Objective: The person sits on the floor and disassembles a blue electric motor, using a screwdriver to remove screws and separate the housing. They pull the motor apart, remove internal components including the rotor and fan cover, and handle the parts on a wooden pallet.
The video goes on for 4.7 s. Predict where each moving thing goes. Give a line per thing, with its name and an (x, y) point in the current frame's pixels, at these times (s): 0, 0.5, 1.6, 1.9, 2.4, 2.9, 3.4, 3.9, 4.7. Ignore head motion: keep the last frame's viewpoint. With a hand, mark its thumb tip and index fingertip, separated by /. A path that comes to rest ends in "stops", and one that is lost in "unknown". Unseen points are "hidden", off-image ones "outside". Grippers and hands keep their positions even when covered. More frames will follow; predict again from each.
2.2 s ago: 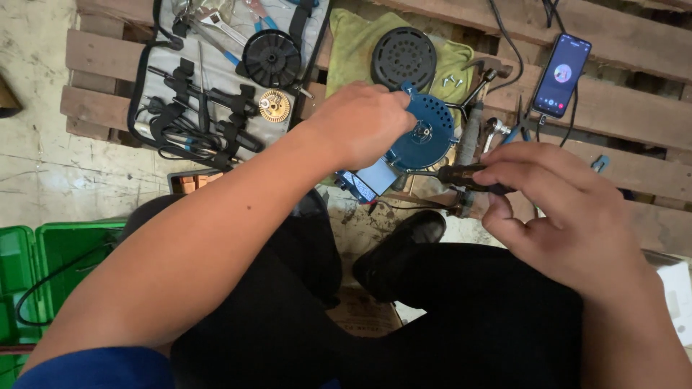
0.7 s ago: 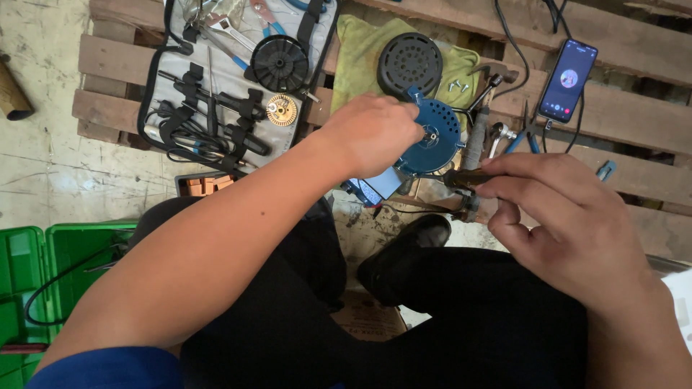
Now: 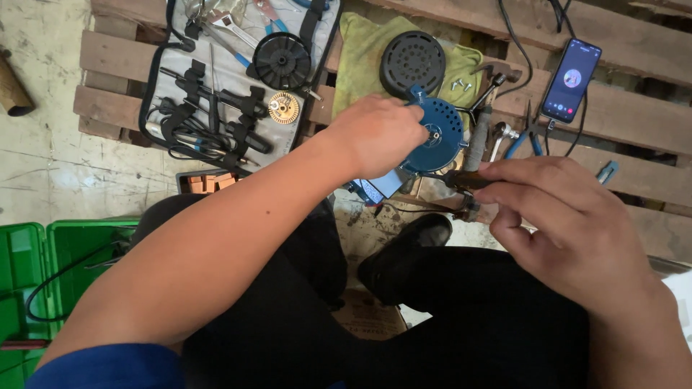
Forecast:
blue electric pump motor: (422, 143) (426, 141) (434, 136) (435, 137) (436, 133) (431, 131) (424, 132) stops
amber and black handled screwdriver: (463, 179) (460, 184) (466, 182) (482, 177) (484, 186) (483, 196) (483, 204) (607, 232) (581, 178)
left hand: (399, 141)/(399, 143) (401, 157)/(431, 150) (428, 188)/(428, 172) (421, 180)/(420, 178) (423, 173)/(431, 172) (426, 182)/(422, 179) (425, 182)/(417, 181) stops
right hand: (503, 207)/(486, 189) (494, 225)/(490, 217) (479, 225)/(468, 194) (488, 223)/(484, 174) (504, 233)/(489, 199) (482, 237)/(478, 204) (496, 257)/(499, 235) (640, 267)/(653, 238) (601, 159)/(595, 144)

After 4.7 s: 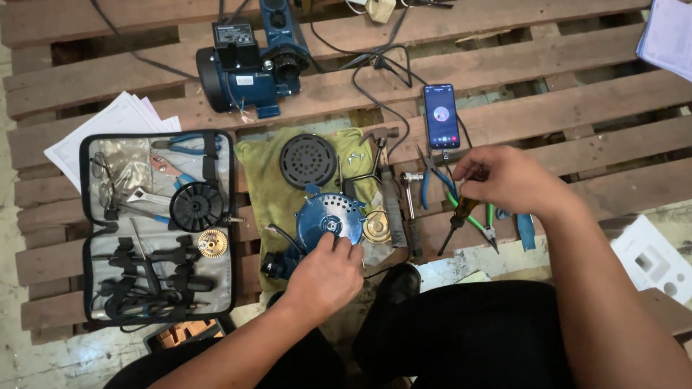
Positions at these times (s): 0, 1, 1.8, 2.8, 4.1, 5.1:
blue electric pump motor: (324, 229) (322, 229) (328, 228) (325, 231) (326, 218) (339, 248)
amber and black handled screwdriver: (460, 216) (434, 225) (416, 230) stops
left hand: (344, 272)/(338, 269) (343, 271)/(341, 266) (349, 272)/(342, 270) (343, 264)/(339, 260) (322, 249)/(317, 247) (184, 276)/(178, 269)
right hand: (469, 192)/(460, 181) (418, 201)/(423, 184) (422, 195)/(419, 185) (408, 182)/(419, 172) (407, 175)/(414, 176) (406, 186)/(407, 179)

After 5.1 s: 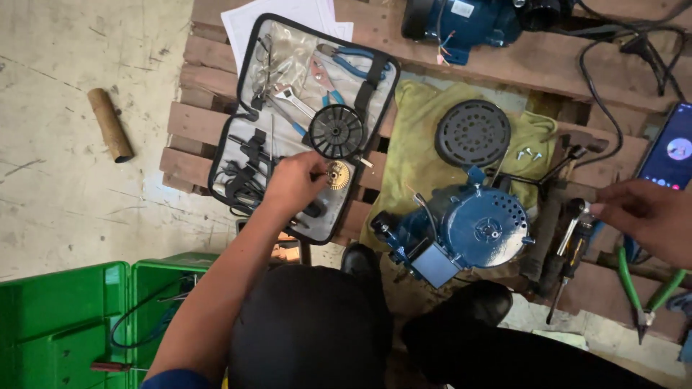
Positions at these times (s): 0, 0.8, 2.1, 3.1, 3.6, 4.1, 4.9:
blue electric pump motor: (465, 229) (479, 202) (445, 226) (441, 203) (466, 176) (508, 165) (448, 219)
left hand: (321, 183)/(320, 173) (537, 262)/(545, 180) (485, 256)/(520, 181) (472, 259)/(488, 176) (514, 259)/(500, 135) (515, 228)/(481, 95) (431, 174)/(450, 177)
right hand: (600, 212)/(603, 203) outside (665, 196)/(674, 201) (502, 231)/(497, 222) (507, 209)/(470, 209) (684, 270)/(526, 251) (534, 303)/(515, 294)

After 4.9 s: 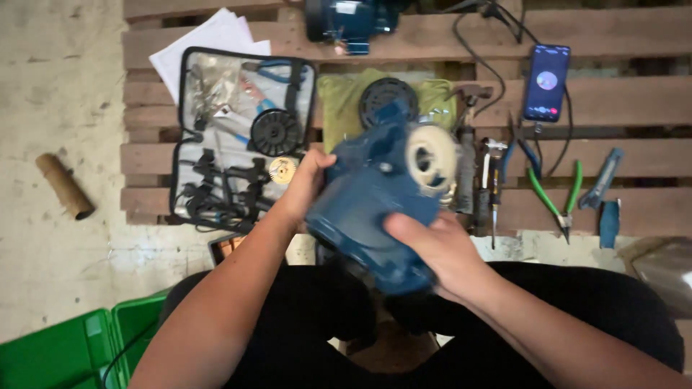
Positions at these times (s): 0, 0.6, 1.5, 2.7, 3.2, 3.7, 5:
blue electric pump motor: (378, 200) (354, 214) (352, 212) (363, 198) (379, 199) (369, 196) (365, 213)
claw hammer: (467, 149) (467, 149) (467, 149) (464, 171) (474, 160) (504, 143) (391, 205)
left hand: (328, 158)/(350, 158) (343, 155)/(353, 178) (326, 171)/(336, 181) (376, 197)/(355, 213) (390, 206)/(368, 215) (384, 203)/(362, 206) (387, 236)/(365, 222)
right hand: (389, 220)/(388, 223) (333, 246)/(379, 256) (350, 251)/(381, 254) (457, 165)/(466, 160) (465, 171)/(488, 150) (498, 150)/(504, 139) (385, 240)/(393, 221)

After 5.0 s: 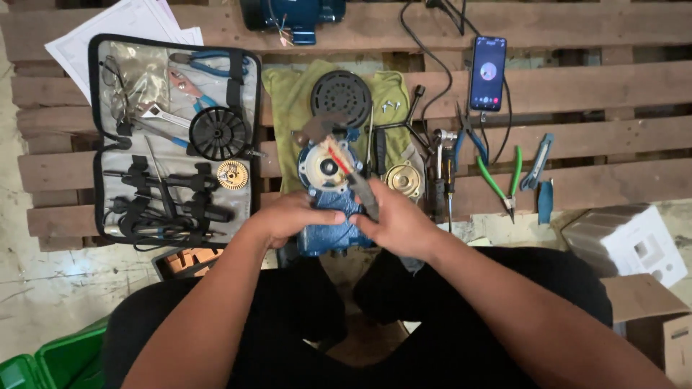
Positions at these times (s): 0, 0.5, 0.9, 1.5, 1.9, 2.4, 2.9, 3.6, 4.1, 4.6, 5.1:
blue electric pump motor: (331, 197) (357, 207) (365, 223) (344, 235) (347, 235) (351, 242) (354, 245) (357, 249) (358, 251) (355, 247) (352, 250)
claw hammer: (357, 186) (384, 183) (460, 136) (492, 248) (499, 236) (467, 230) (482, 239) (520, 235) (521, 235) (627, 160) (571, 206)
left hand: (358, 219)/(330, 205) (377, 239)/(344, 218) (378, 251)/(377, 251) (351, 279)/(348, 272) (354, 274)/(327, 278) (362, 277)/(316, 287) (365, 281)/(320, 290) (366, 289)/(332, 292) (370, 291)/(331, 300) (363, 290)/(348, 289) (360, 292)/(335, 296)
right hand: (354, 223)/(360, 203) (394, 215)/(396, 204) (472, 197)/(472, 180) (506, 297)/(499, 262) (507, 286)/(498, 255) (491, 283)/(485, 257) (505, 287)/(492, 262) (535, 285)/(527, 261) (555, 277)/(546, 251) (620, 247)/(607, 239) (581, 259)/(566, 264)

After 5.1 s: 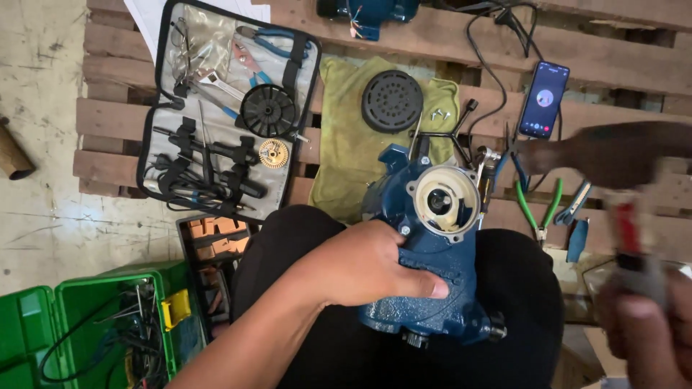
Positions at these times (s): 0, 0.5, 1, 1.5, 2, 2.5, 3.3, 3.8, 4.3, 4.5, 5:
blue electric pump motor: (427, 249) (409, 250) (379, 235) (351, 296) (437, 380) outside outside outside outside (469, 386) (391, 293)
claw hammer: (633, 249) (538, 193) (456, 164) (462, 179) stops
left hand: (433, 289)/(401, 288) (404, 295)/(393, 288) (393, 275)/(368, 275) (325, 345)/(327, 348) outside/(383, 388) outside outside outside outside/(379, 335) outside/(379, 333) (323, 345)/(339, 334)
right hand: (632, 301)/(613, 303) (550, 230)/(542, 231) (460, 190)/(470, 165) (480, 185)/(452, 175) (466, 295)/(430, 306) (492, 357)/(455, 346) outside/(437, 355) outside/(472, 355) outside/(525, 331) outside/(485, 297) (462, 216)/(429, 234)

